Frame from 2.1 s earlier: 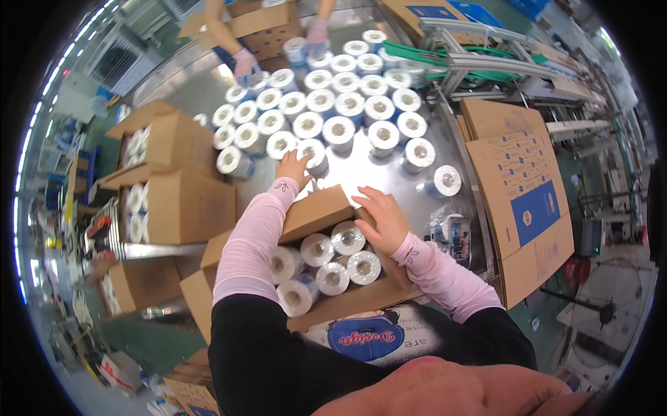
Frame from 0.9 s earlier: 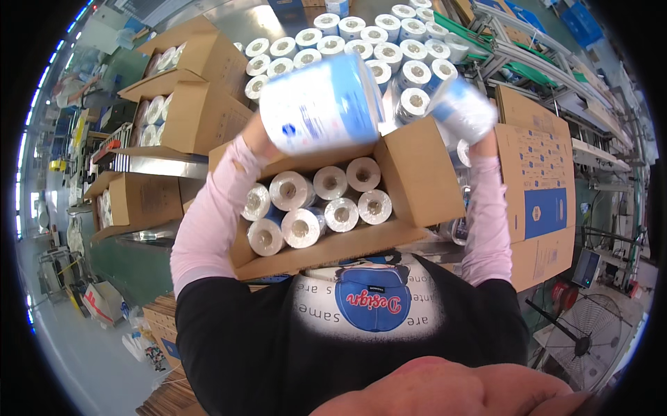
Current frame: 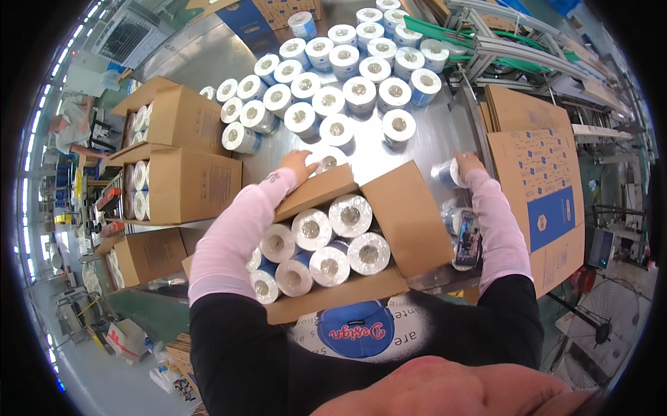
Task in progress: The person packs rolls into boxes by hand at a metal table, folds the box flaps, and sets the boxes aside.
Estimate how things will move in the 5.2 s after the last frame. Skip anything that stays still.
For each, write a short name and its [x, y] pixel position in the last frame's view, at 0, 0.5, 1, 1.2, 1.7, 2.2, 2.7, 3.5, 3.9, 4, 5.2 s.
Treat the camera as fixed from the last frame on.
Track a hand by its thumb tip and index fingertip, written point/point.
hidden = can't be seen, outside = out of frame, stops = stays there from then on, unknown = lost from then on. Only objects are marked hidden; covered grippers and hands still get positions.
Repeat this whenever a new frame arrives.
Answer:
pair of blue-and-white wrapped rolls: [332, 148] [335, 146] [318, 117] [224, 171] [226, 289] [236, 284] stops
pair of blue-and-white wrapped rolls: [448, 173] [397, 140] [437, 125] [459, 117] [268, 266] [269, 273] stops
pair of blue-and-white wrapped rolls: hidden hidden hidden hidden hidden hidden [316, 123] [310, 91] [319, 216] [312, 224] [280, 231]
pair of blue-and-white wrapped rolls: hidden hidden hidden hidden hidden hidden [399, 115] [405, 137] [428, 133] [426, 138] [410, 181]
left hand: [315, 160]/[310, 150] [330, 163]/[344, 150] [302, 121]/[303, 113] [236, 177]/[245, 149] [240, 288]/[242, 274] [268, 159]/[262, 146] [324, 111]/[303, 106] [278, 119]/[274, 113] [288, 253]/[287, 232] [297, 264]/[295, 245] [303, 262]/[313, 241]
right hand: [461, 161]/[455, 151] [395, 149]/[391, 143] [426, 164]/[429, 157] [461, 129]/[459, 120] [276, 277]/[260, 264] [363, 189]/[359, 167] [389, 112]/[377, 94] [409, 154]/[412, 143] [429, 149]/[433, 141] [420, 173]/[424, 166] [419, 189]/[422, 180]

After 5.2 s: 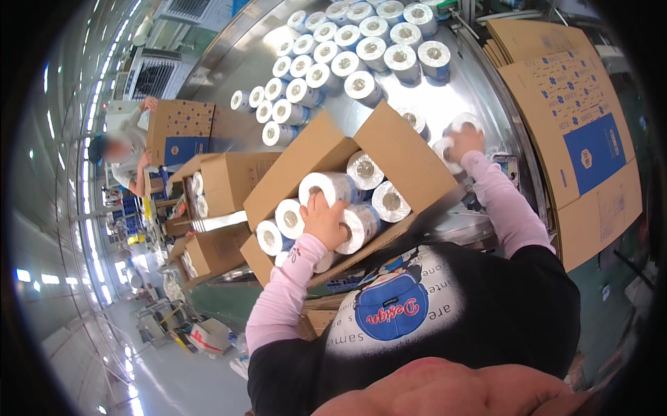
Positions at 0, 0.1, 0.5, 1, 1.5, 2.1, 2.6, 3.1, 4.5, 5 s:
brown cardboard box with blue print: [333, 208] [333, 208] [333, 208] [333, 208] [330, 222] [329, 212] [339, 218] [291, 226] [217, 183] [217, 183]
pair of blue-and-white wrapped rolls: [339, 208] [344, 199] [339, 189] [348, 187] [348, 187] [348, 187] hidden hidden hidden hidden
pair of blue-and-white wrapped rolls: [456, 140] [445, 114] [372, 151] [389, 180] [379, 172] [379, 172] hidden hidden hidden hidden
left hand: [339, 224]/[346, 205] [340, 223]/[347, 204] [346, 231]/[345, 210] [276, 233]/[265, 207] [267, 269]/[255, 250] [295, 224]/[265, 209] [289, 233]/[274, 223] [303, 259]/[297, 260] [334, 242]/[333, 234] [354, 246]/[355, 239]
right hand: [450, 142]/[453, 133] [461, 114]/[459, 107] [386, 178]/[366, 166] [399, 228]/[389, 215] [371, 194]/[384, 194] [356, 129]/[355, 108] [407, 182]/[400, 166] [328, 219]/[318, 190] [448, 167]/[448, 151] [478, 181]/[478, 164]

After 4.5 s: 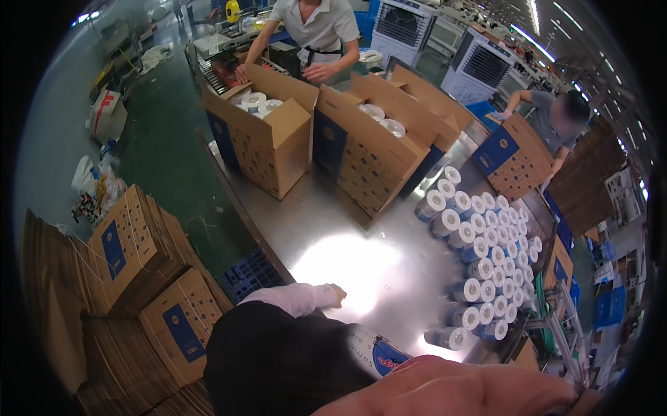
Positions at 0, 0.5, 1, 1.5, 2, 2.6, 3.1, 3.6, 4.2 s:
brown cardboard box with blue print: [526, 358] [526, 358] [526, 358] [526, 358] [516, 384] [550, 357] [505, 300] [420, 322] [440, 319]
left hand: [340, 306]/[342, 299] [345, 327]/[346, 321] [340, 321]/[337, 315] [341, 321]/[337, 317] [348, 329]/[343, 322] [355, 332]/[354, 325] [422, 278]/[407, 240] [430, 231]/[388, 189] [438, 261]/[409, 217]
right hand: [439, 362]/[448, 355] [440, 383]/[449, 377] [448, 412]/[458, 408] outside outside outside [531, 414]/[541, 402] [467, 409]/[471, 374] [500, 406]/[514, 368]

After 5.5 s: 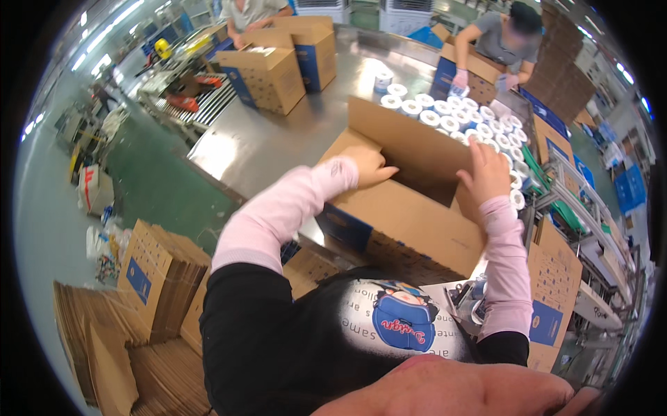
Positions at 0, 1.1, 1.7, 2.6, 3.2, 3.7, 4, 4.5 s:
brown cardboard box with blue print: [404, 198] [376, 183] [367, 181] [389, 218] [401, 215] [391, 242] [398, 235] [398, 235]
pair of blue-and-white wrapped rolls: hidden hidden hidden hidden hidden [459, 193] [453, 190] [458, 175]
left hand: [394, 174]/[374, 175] [318, 130]/[336, 125] [437, 245]/[433, 241] [322, 163]/[330, 168] [360, 142]/[352, 144] [374, 196]/[379, 190] [432, 210]/[435, 198] [436, 171]/[433, 169]
right hand: [468, 170]/[473, 143] [450, 244]/[444, 235] [456, 213]/[447, 205] [460, 244]/[469, 238] [468, 189]/[479, 191] [435, 222]/[436, 221] [478, 215]/[482, 208] [471, 226]/[476, 226]

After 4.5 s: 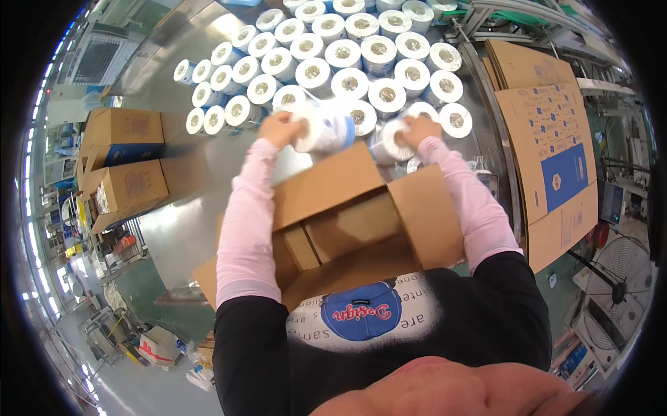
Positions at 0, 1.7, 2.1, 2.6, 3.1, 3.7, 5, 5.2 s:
pair of blue-and-white wrapped rolls: [321, 125] [339, 227] [339, 227] [339, 227] [339, 227] hidden hidden hidden
pair of blue-and-white wrapped rolls: [406, 130] [374, 219] [374, 219] [374, 219] [374, 219] hidden hidden hidden
pair of blue-and-white wrapped rolls: hidden [342, 126] [294, 91] [250, 281] [280, 249] hidden hidden hidden
pair of blue-and-white wrapped rolls: hidden [456, 137] [451, 148] [314, 256] [295, 255] hidden hidden hidden
pair of blue-and-white wrapped rolls: hidden hidden hidden hidden hidden [374, 112] [241, 289] [263, 269]
pair of blue-and-white wrapped rolls: hidden hidden hidden hidden hidden [425, 95] [301, 248] [302, 245]
left hand: [302, 125]/[300, 121] [348, 136]/[348, 121] [279, 113]/[278, 103] [246, 297]/[249, 282] [282, 262]/[287, 242] [382, 137]/[380, 113] [248, 284]/[247, 272] [269, 272]/[274, 258]
right hand: [405, 129]/[411, 119] [450, 140]/[451, 128] [448, 152]/[452, 150] [317, 243]/[302, 235] [311, 231]/[292, 222] [409, 115]/[404, 96] [306, 259]/[289, 248] [300, 275]/[287, 261]

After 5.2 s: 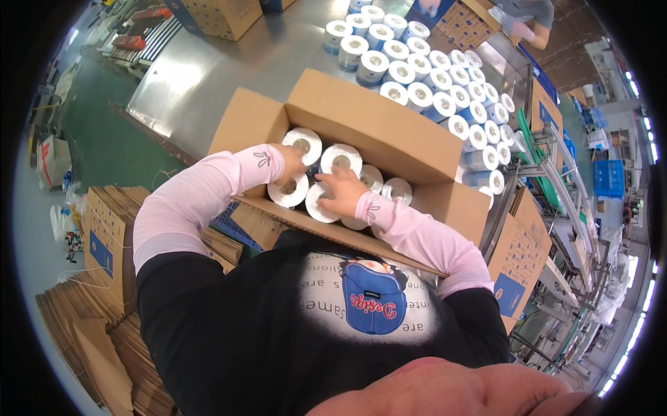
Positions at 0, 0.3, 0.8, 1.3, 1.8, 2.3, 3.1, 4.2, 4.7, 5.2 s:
pair of blue-and-white wrapped rolls: hidden hidden [371, 81] [366, 84] [380, 84] [370, 190] stops
pair of blue-and-white wrapped rolls: hidden hidden [462, 137] [440, 176] [439, 184] [438, 200] [409, 201] stops
pair of blue-and-white wrapped rolls: hidden hidden hidden hidden hidden hidden [446, 124] [422, 116] [288, 159] [299, 119]
pair of blue-and-white wrapped rolls: hidden hidden hidden hidden hidden [512, 192] [490, 188] [516, 169] [336, 176] [354, 176]
left hand: [290, 176]/[304, 170] [377, 99]/[382, 93] [379, 92]/[370, 79] [369, 88]/[368, 81] [381, 81]/[371, 72] [369, 197]/[381, 186] [437, 141]/[440, 127] [412, 97]/[420, 93] [301, 134]/[305, 128] [407, 95]/[408, 79]
right hand: [327, 201]/[324, 181] [427, 168]/[432, 149] [464, 145]/[470, 140] [428, 182]/[436, 175] [455, 211]/[458, 205] [447, 216]/[442, 199] [483, 194]/[480, 184] [491, 186]/[494, 169] [343, 189]/[335, 153] [454, 160]/[462, 144]

